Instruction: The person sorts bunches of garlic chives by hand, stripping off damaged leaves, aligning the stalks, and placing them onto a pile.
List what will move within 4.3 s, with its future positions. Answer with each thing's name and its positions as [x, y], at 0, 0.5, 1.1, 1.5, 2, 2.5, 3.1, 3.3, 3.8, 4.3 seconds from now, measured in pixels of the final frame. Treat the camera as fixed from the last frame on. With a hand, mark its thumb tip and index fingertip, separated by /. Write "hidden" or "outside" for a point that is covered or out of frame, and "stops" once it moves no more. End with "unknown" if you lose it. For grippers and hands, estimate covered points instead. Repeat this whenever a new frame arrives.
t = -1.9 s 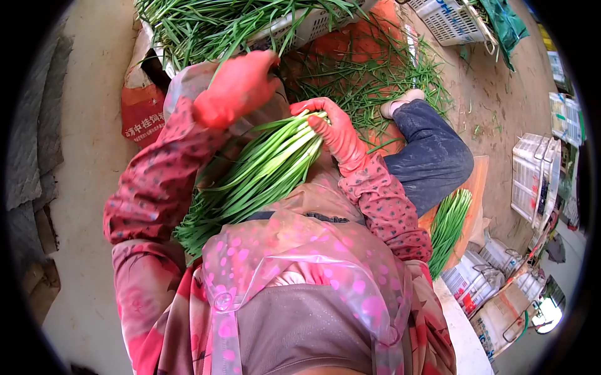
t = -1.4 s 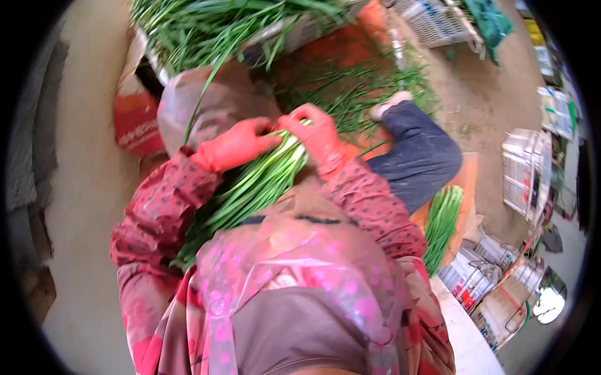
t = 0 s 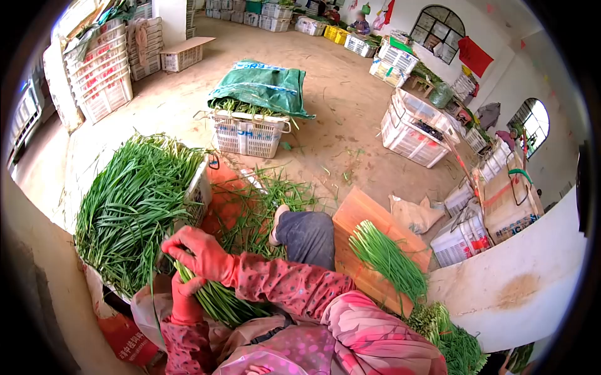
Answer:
bunch of garlic chives: [218, 298] [215, 306] [200, 277] [223, 289] [180, 301] [180, 306] [135, 271] [147, 245] [271, 221] [289, 265]
left hand: [199, 281]/[200, 264] [203, 294]/[198, 273] [163, 257]/[158, 233] [191, 271]/[191, 246] [102, 311]/[102, 302] [117, 339]/[116, 332] [88, 215]/[97, 204] [73, 180]/[74, 167] [153, 171]/[162, 159] [229, 207]/[237, 197]
right hand: [172, 254]/[172, 248] [169, 271]/[169, 268] [187, 263]/[160, 240] [204, 267]/[191, 278] [275, 260]/[272, 254] [215, 268]/[206, 257] [188, 281]/[174, 246] [256, 299]/[253, 284] [243, 169]/[218, 163] [399, 256]/[385, 253]

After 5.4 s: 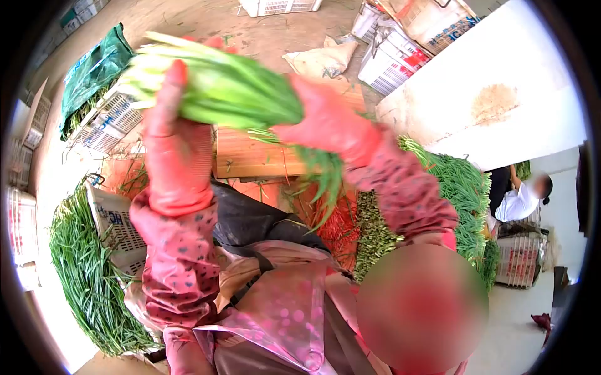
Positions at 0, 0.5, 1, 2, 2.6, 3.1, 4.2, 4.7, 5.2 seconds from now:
bunch of garlic chives: [239, 94] [308, 120] [310, 113] [277, 139] [258, 129] stops
bunch of garlic chives: hidden hidden hidden hidden [69, 302] [76, 303] [77, 306] [72, 310] [84, 309]
left hand: [173, 64]/[193, 46] [260, 156]/[247, 146] [278, 124]/[288, 106] [167, 261]/[154, 250] [88, 323]/[78, 336] [101, 330]/[98, 334] [102, 333]/[97, 333] [93, 338]/[89, 338] [107, 328]/[104, 334]
right hand: [274, 129]/[275, 93] [305, 136]/[302, 116] [308, 129]/[300, 109] [265, 125]/[261, 99] [169, 170]/[158, 161] [159, 174]/[151, 165] [153, 177]/[147, 167] [133, 199]/[129, 188] [100, 317]/[108, 321]

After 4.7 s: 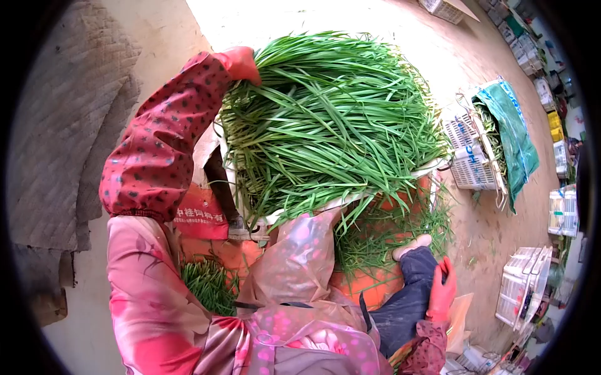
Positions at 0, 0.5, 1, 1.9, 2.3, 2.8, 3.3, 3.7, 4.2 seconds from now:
bunch of garlic chives: [305, 58] [317, 105] [317, 114] [365, 148] [355, 144] [379, 184] [372, 187] [370, 192] [374, 214]
left hand: [254, 83]/[249, 67] [289, 153]/[279, 142] [283, 157]/[268, 163] [281, 161]/[249, 133] [315, 188]/[317, 186] [371, 256]/[363, 259] [327, 196]/[315, 181] [347, 243]/[342, 234] [325, 285]/[333, 269]
right hand: [439, 270]/[446, 259] [305, 137]/[288, 139] [302, 143]/[295, 140] [367, 199]/[343, 197] [361, 192]/[336, 189] [401, 242]/[358, 228] [398, 242]/[367, 227] [385, 237]/[358, 233] [396, 259]/[359, 247]

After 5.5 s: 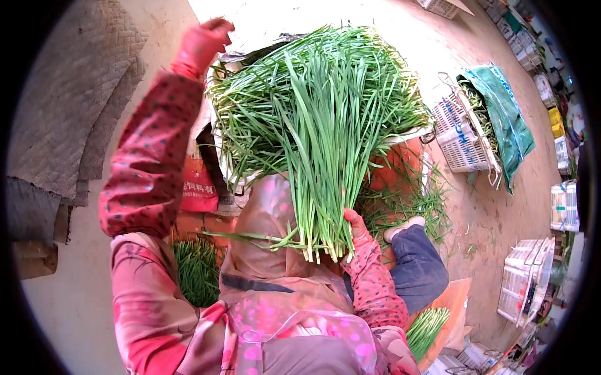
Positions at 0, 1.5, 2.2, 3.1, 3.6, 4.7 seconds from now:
bunch of garlic chives: [326, 159] [339, 180] [408, 199] [373, 190] [373, 203] [279, 275]
left hand: [224, 29]/[229, 30] [336, 240]/[340, 216] [384, 247]/[399, 216] [361, 235]/[364, 219] [359, 225]/[362, 250] [224, 315]/[235, 303]
right hand: [344, 210]/[320, 203] [335, 245]/[357, 213] [381, 244]/[399, 210] [370, 215]/[377, 208] [369, 218]/[376, 213] [327, 262]/[329, 251]

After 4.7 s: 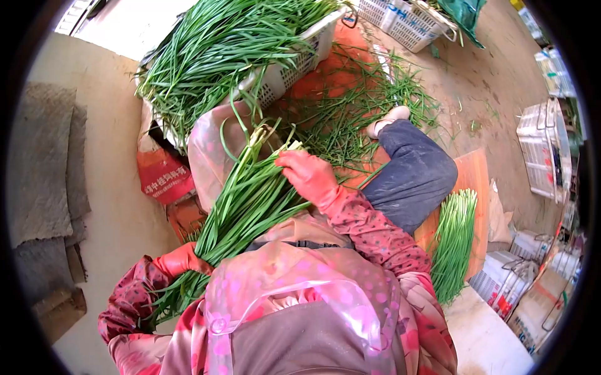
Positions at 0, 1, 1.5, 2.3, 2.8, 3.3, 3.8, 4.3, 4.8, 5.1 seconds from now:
bunch of garlic chives: [242, 206] [252, 207] [256, 211] [266, 208] [265, 206] [262, 206] [255, 196] stops
handful of loose chive leaves: hidden hidden hidden [352, 190] [391, 165] [349, 157] [315, 195] [394, 148] [318, 157] [367, 129]
left hand: [211, 272]/[221, 256] [225, 263]/[232, 245] [202, 245]/[216, 217] [226, 260]/[231, 234] [224, 259]/[229, 240] [220, 253]/[233, 243] [232, 265]/[232, 245] [229, 265]/[232, 245] [226, 264]/[227, 243] [223, 265]/[228, 247]
right hand: [286, 173]/[279, 159] [288, 181]/[293, 170] [268, 150]/[270, 119] [323, 180]/[321, 182] [387, 135]/[386, 142] [352, 161]/[351, 158] [297, 216]/[302, 217] [381, 150]/[377, 154] [296, 163]/[297, 168] [356, 138]/[352, 133]

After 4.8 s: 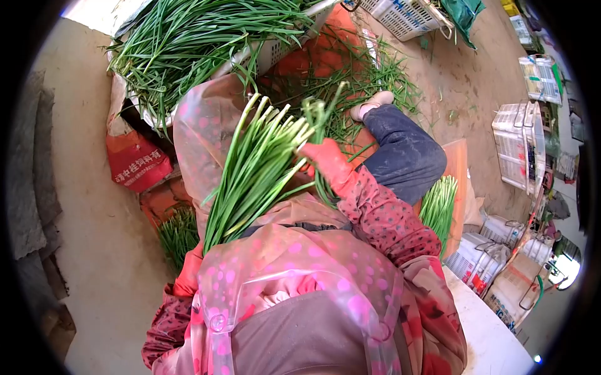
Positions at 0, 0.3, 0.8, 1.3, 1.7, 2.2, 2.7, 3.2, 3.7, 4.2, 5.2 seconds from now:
bunch of garlic chives: [246, 180] [247, 183] [228, 172] [222, 168] [225, 174] [227, 174] [228, 170] [229, 178] [233, 179] [236, 179] [223, 170]
handful of loose chive leaves: [319, 141] [364, 114] [339, 124] [294, 123] [315, 156] [324, 154] [364, 124] [287, 111] hidden hidden hidden
left hand: [221, 258]/[218, 234] [218, 260]/[220, 239] [200, 248]/[206, 234] [195, 242]/[201, 230] [193, 246]/[202, 230] [197, 245]/[205, 224] [201, 243]/[205, 225] [198, 245]/[201, 231] [200, 243]/[204, 235] [202, 246]/[207, 235] [196, 238]/[200, 233]
right hand: [296, 146]/[296, 151] [353, 123]/[347, 116] [326, 132]/[323, 136] [276, 141]/[282, 150] [304, 168]/[300, 170] [308, 161]/[302, 166] [352, 121]/[346, 127] [279, 133]/[277, 126] [290, 114]/[296, 96] [344, 90]/[356, 86] [253, 107]/[254, 90]

